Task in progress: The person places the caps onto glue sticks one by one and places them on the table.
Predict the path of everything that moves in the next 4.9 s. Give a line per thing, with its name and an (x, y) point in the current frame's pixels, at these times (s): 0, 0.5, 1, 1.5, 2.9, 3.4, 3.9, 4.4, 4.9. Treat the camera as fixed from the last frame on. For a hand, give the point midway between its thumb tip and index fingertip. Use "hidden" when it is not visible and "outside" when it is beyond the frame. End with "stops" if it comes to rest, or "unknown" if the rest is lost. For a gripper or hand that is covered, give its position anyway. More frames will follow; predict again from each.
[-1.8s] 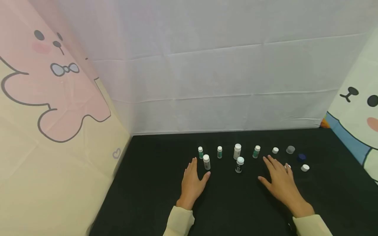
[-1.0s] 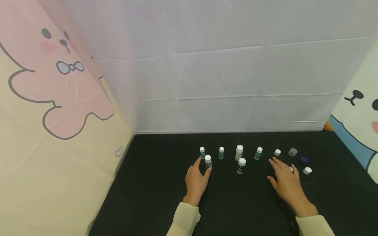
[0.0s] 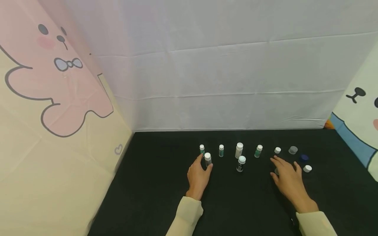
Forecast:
white glue stick: (208, 159) (208, 159) (208, 160) (210, 162) (216, 168) (220, 170) (224, 173) stops
clear plastic cap: (276, 171) (276, 171) (278, 172) (276, 172) (255, 168) (244, 169) (237, 171) (234, 173) (234, 175)
left hand: (206, 159) (208, 159) (209, 159) (211, 161) (215, 168) (219, 170) (223, 172) (225, 173) (226, 173)
right hand: (271, 167) (273, 168) (278, 170) (276, 171) (253, 168) (242, 169) (234, 171) (232, 174) (231, 175)

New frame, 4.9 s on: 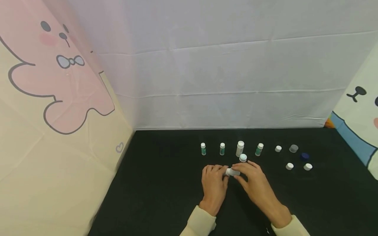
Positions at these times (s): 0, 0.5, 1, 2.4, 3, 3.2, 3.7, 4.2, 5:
white glue stick: (227, 172) (228, 173) (228, 175) (223, 177) (220, 176) (219, 176) (209, 175) (198, 174) (179, 171)
clear plastic cap: (235, 172) (234, 173) (234, 175) (225, 177) (222, 176) (223, 175) (213, 174) (202, 172) (183, 168)
left hand: (227, 171) (228, 172) (228, 174) (223, 174) (220, 174) (217, 174) (206, 174) (197, 173) (178, 170)
right hand: (233, 173) (232, 174) (232, 175) (225, 176) (223, 175) (222, 175) (225, 177) (231, 175) (242, 173)

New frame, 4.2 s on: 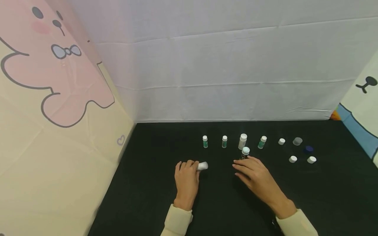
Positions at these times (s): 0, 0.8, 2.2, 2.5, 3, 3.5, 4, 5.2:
white glue stick: (200, 167) (181, 164) (156, 169) (152, 170) (144, 172) (140, 174) (139, 175) (134, 182)
clear plastic cap: (204, 166) (185, 161) (159, 166) (155, 167) (147, 168) (142, 170) (142, 172) hidden
left hand: (199, 166) (180, 164) (155, 171) (152, 172) (143, 174) (138, 177) (136, 178) (150, 167)
right hand: (234, 170) (244, 168) (266, 167) (269, 168) (276, 167) (285, 164) (296, 164) (299, 162)

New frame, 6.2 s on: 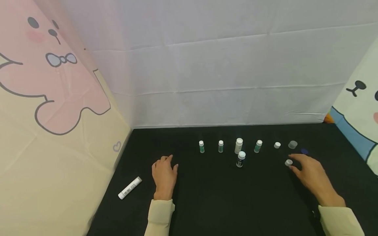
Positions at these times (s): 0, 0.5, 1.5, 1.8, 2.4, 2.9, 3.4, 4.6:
small green glue stick: (201, 147) (201, 147) (201, 147) (201, 147) (201, 146) (201, 146) (200, 146) (204, 154)
left hand: (174, 160) (185, 154) (196, 148) (198, 147) (201, 145) (202, 146) (202, 145) (205, 154)
right hand: (290, 162) (288, 163) (287, 164) (286, 164) (287, 164) (286, 165) (285, 165) (279, 164)

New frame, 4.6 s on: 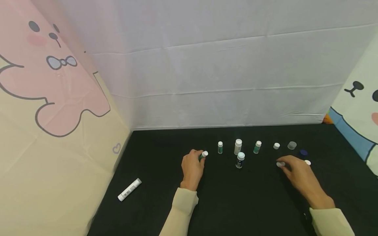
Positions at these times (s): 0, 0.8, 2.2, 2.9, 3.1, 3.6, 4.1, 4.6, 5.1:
small green glue stick: (203, 155) (209, 160) (216, 165) (219, 168) (220, 169) (221, 169) (223, 170) stops
small white cap: (281, 164) (270, 164) (249, 167) (238, 168) (236, 168) (232, 169) (230, 171) stops
left hand: (204, 155) (209, 160) (217, 165) (220, 167) (220, 168) (221, 169) (223, 170) (224, 171) (225, 172)
right hand: (278, 165) (267, 164) (247, 167) (237, 169) (235, 169) (231, 170) (231, 171) stops

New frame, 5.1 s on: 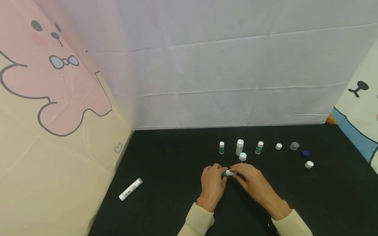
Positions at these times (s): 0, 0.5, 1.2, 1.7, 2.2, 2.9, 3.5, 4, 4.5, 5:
small green glue stick: (226, 173) (226, 174) (227, 175) (228, 176) (227, 176) (227, 176) (219, 174) (209, 172) (199, 172) (188, 174)
small white cap: (232, 173) (232, 174) (233, 175) (232, 175) (231, 175) (230, 176) (224, 173) (214, 170) (203, 169) (193, 171)
left hand: (227, 172) (228, 173) (229, 175) (228, 176) (227, 176) (226, 174) (220, 173) (211, 172) (201, 171) (190, 173)
right hand: (232, 174) (231, 174) (231, 176) (231, 175) (229, 175) (228, 176) (227, 174) (230, 174) (238, 174) (245, 173)

